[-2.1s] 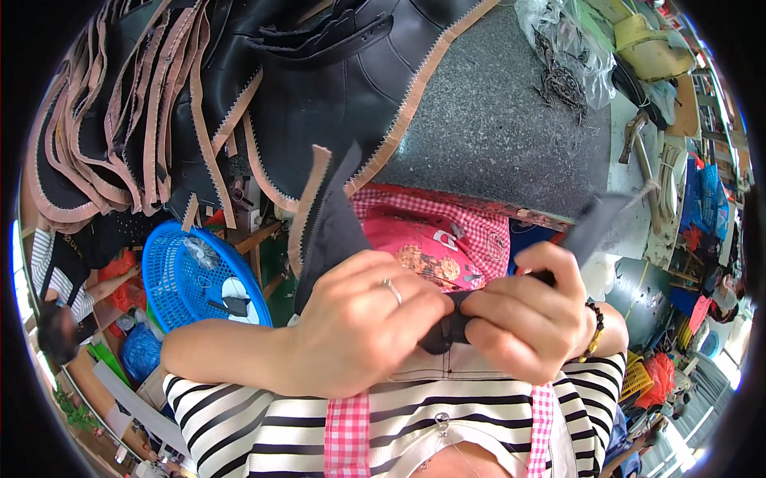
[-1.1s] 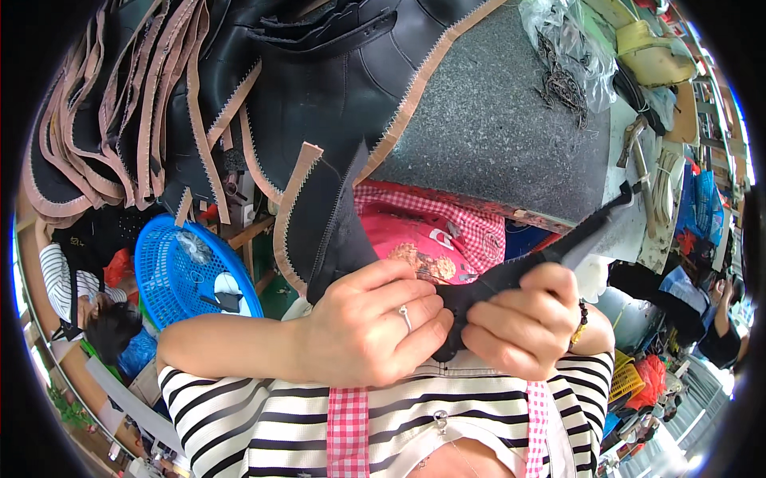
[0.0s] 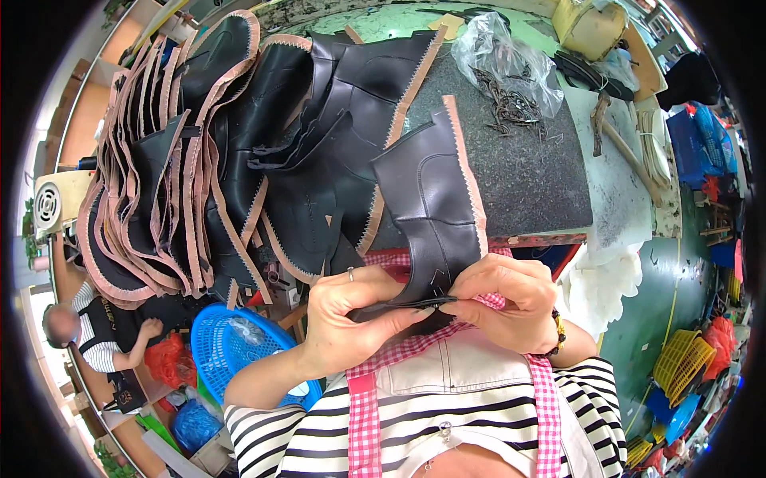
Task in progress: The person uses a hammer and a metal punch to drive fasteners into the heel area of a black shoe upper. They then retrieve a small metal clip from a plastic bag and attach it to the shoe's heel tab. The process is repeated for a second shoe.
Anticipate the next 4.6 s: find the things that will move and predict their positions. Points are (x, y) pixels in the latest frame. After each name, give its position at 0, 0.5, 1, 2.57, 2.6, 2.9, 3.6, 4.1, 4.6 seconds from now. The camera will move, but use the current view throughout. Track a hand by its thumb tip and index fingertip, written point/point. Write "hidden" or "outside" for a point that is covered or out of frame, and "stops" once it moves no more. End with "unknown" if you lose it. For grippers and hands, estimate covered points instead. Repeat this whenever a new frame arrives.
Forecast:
black leather shoe upper with tan trim: (433, 263) (439, 280) (411, 176) (434, 193) (434, 194) (433, 197) (436, 200) (434, 198) (409, 191)
hammer with wooden handle: (619, 146) (619, 146) (619, 146) (509, 210) (510, 209) (478, 250) (500, 221) (506, 217) (481, 231)
left hand: (419, 314)/(415, 294) (419, 325)/(421, 302) (419, 223)/(435, 202) (425, 239)/(440, 219) (425, 239)/(440, 219) (427, 240)/(440, 222) (426, 240)/(430, 228) (427, 240)/(431, 230) (413, 245)/(421, 223)
right hand: (447, 308)/(460, 296) (459, 292)/(461, 265) (649, 142)/(663, 111) (485, 230)/(483, 218) (485, 229)/(482, 217) (483, 247)/(489, 238) (479, 242)/(476, 224) (481, 230)/(482, 216) (471, 240)/(472, 230)

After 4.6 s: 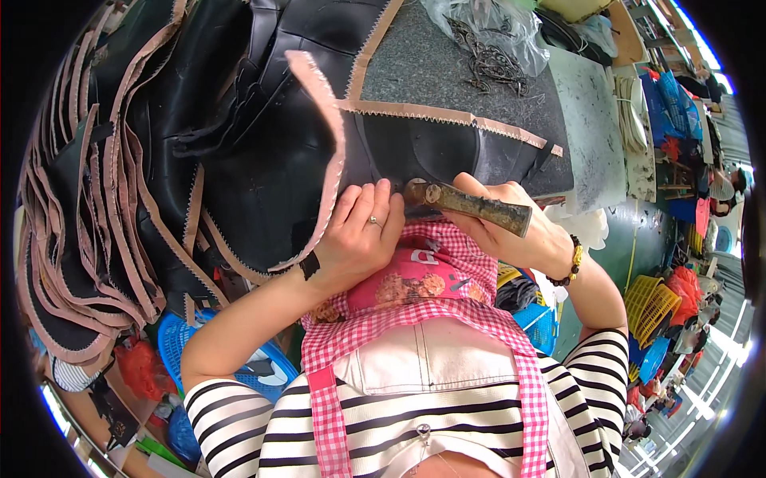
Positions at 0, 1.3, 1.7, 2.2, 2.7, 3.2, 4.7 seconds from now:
black leather shoe upper with tan trim: (377, 161) (394, 177) (391, 155) (368, 150) outside outside outside
hammer with wooden handle: (467, 204) (466, 182) (599, 125) (611, 154) stops
small dark metal clip: hidden hidden hidden hidden hidden (501, 95) (440, 207)
left hand: (384, 222)/(392, 196) (386, 220)/(395, 204) (389, 204)/(409, 165) (378, 211)/(393, 170) outside outside (423, 232)/(422, 225)
right hand: (454, 213)/(454, 202) (448, 207)/(456, 190) (590, 129)/(594, 119) (437, 188)/(418, 139) (502, 103)/(500, 92) (503, 104)/(501, 94) (456, 225)/(451, 212)

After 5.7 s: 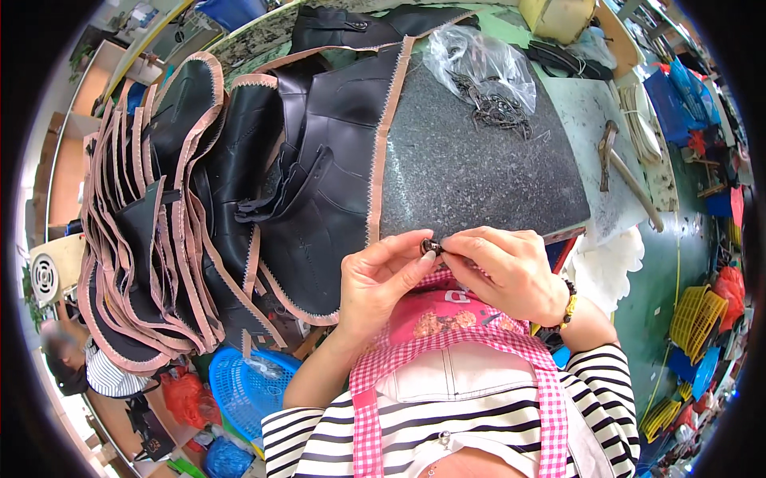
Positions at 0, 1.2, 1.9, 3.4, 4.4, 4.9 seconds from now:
black leather shoe upper with tan trim: (329, 185) (329, 185) (396, 203) (409, 281) (425, 265) (433, 263)
small dark metal clip: (431, 247) (479, 197) (439, 243) (451, 269) (454, 274) hidden
left hand: (428, 263)/(425, 236) (357, 209)/(338, 172) (359, 237)/(357, 179) (418, 291)/(425, 265) (428, 299)/(425, 290) (431, 292)/(421, 286)
right hand: (451, 264)/(449, 247) (481, 228)/(485, 217) (450, 248)/(444, 231) (454, 280)/(455, 262) (459, 275)/(463, 257) (453, 274)/(453, 249)

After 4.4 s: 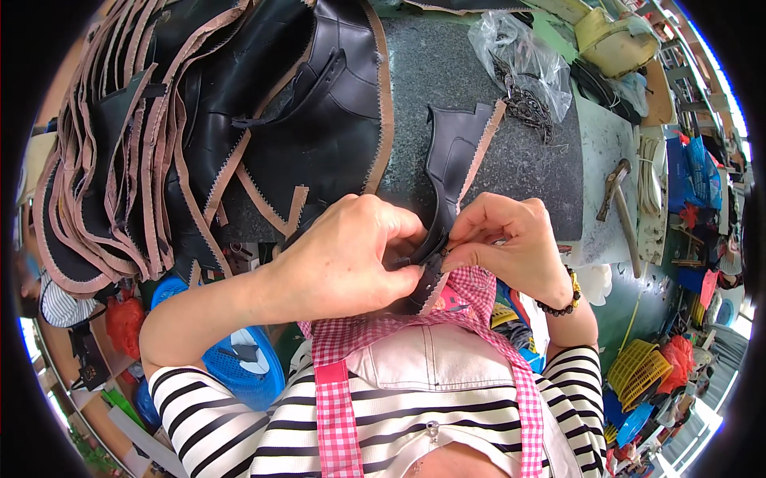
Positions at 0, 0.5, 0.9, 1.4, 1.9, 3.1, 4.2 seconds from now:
black leather shoe upper with tan trim: (431, 233) (433, 234) (436, 234) (435, 218) (438, 238) (430, 242) (426, 247)
left hand: (412, 272)/(410, 261) (415, 265)/(406, 256) (426, 271)/(418, 260) (429, 235)/(429, 225) (431, 267)/(443, 234) (429, 277)/(434, 239) (430, 294)/(430, 264)
right hand: (449, 255)/(459, 238) (443, 252)/(450, 225) (444, 268)/(449, 247) (454, 262)/(458, 238) (458, 259)/(456, 246) (449, 263)/(450, 251) (445, 283)/(453, 273)

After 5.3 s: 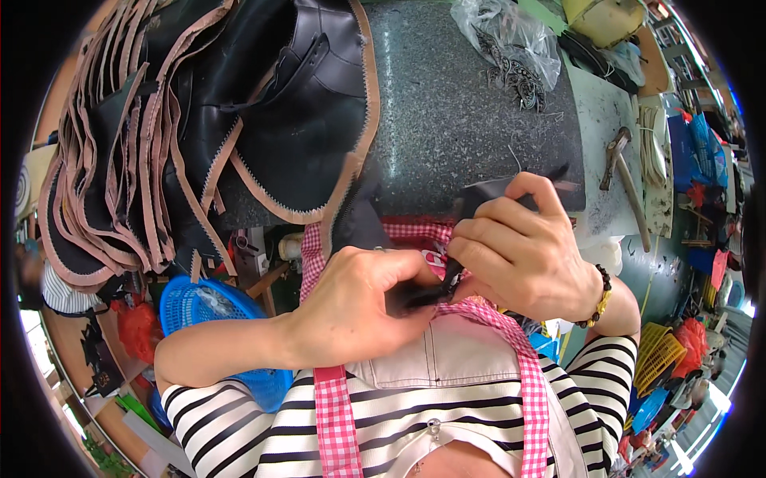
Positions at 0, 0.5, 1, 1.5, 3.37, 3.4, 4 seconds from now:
black leather shoe upper with tan trim: (431, 281) (403, 184) (396, 149) stops
left hand: (428, 310)/(429, 290) (430, 233)/(431, 232) (395, 206)/(407, 185) (393, 210)/(409, 183) (403, 205)/(429, 175) (403, 205)/(428, 175) (409, 208)/(426, 174)
right hand: (470, 283)/(480, 263) (552, 269)/(582, 210) (432, 178)/(460, 192) (429, 174)/(461, 192) (453, 178)/(465, 151) (454, 178)/(464, 154) (459, 175)/(457, 157)

